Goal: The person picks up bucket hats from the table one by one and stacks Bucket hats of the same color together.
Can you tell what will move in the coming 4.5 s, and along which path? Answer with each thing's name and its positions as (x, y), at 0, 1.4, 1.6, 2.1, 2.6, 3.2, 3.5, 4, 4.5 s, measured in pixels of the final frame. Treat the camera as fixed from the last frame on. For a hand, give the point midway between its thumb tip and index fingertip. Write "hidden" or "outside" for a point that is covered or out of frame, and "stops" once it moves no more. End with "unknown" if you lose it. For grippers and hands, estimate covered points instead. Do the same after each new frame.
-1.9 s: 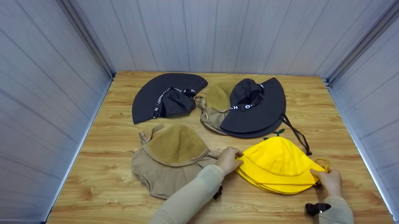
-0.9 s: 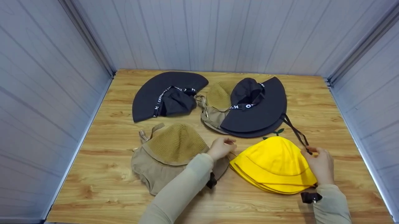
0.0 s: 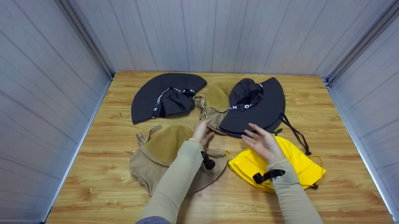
tan bucket hat with woven crown: (216, 107) (216, 108) (214, 108) (210, 110) (206, 110) (204, 111) (203, 111) (200, 110) (198, 110)
left hand: (208, 117) (212, 113) (203, 108) (190, 107) (186, 105) (181, 107) (184, 108) (192, 115) (191, 116)
right hand: (251, 123) (246, 123) (246, 122) (250, 122) (242, 127) (222, 126) (221, 125) (212, 125) (214, 123)

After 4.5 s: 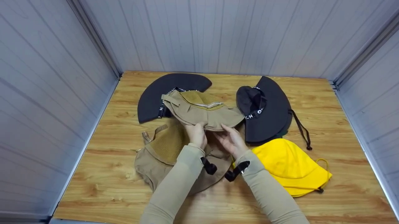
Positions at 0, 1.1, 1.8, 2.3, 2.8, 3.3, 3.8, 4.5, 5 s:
tan bucket hat with woven crown: (203, 110) (205, 117) (205, 129) (200, 136) (190, 142) (183, 156) (183, 158) stops
left hand: (196, 116) (183, 114) (168, 110) (164, 123) (150, 129) (147, 140) (147, 146) (149, 147) (148, 150)
right hand: (219, 123) (239, 116) (243, 118) (235, 119) (232, 124) (221, 140) (220, 148) (219, 152) (219, 152)

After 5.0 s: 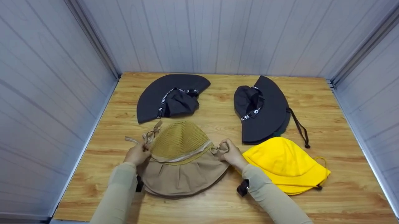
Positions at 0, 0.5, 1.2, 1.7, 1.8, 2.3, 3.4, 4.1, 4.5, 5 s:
dark bucket hat with lettered band and chin cord: (261, 109) (261, 109) (261, 109) (261, 109) (261, 109) (261, 109) (259, 109) (255, 107) (247, 106) (235, 110)
left hand: (147, 150) (147, 150) (148, 138) (173, 128) (180, 129) (208, 134) (211, 132) (214, 131) (219, 127) (221, 117)
right hand: (218, 152) (225, 143) (274, 118) (285, 120) (284, 121) (278, 123) (272, 117) (268, 110) (254, 111) (239, 116)

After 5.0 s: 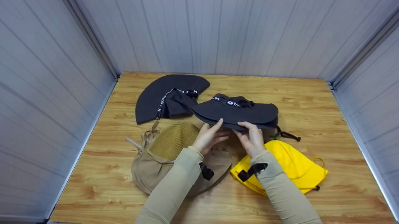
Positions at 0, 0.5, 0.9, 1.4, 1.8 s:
left hand: (220, 119) (217, 117) (212, 117) (210, 116) (204, 116)
right hand: (238, 118) (233, 119) (247, 117) (257, 119) (260, 124)

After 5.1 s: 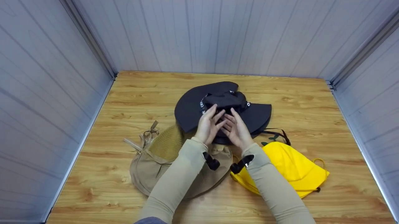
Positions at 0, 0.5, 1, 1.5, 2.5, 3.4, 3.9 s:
dark bucket hat with lettered band: (209, 105) (214, 110) (215, 110) (225, 106) (232, 113) (224, 102) hidden
left hand: (213, 105) (225, 117) (230, 130) (204, 112) (208, 116) (210, 116) unknown
right hand: (226, 111) (224, 114) (233, 112) (236, 104) (253, 104) (244, 109) unknown

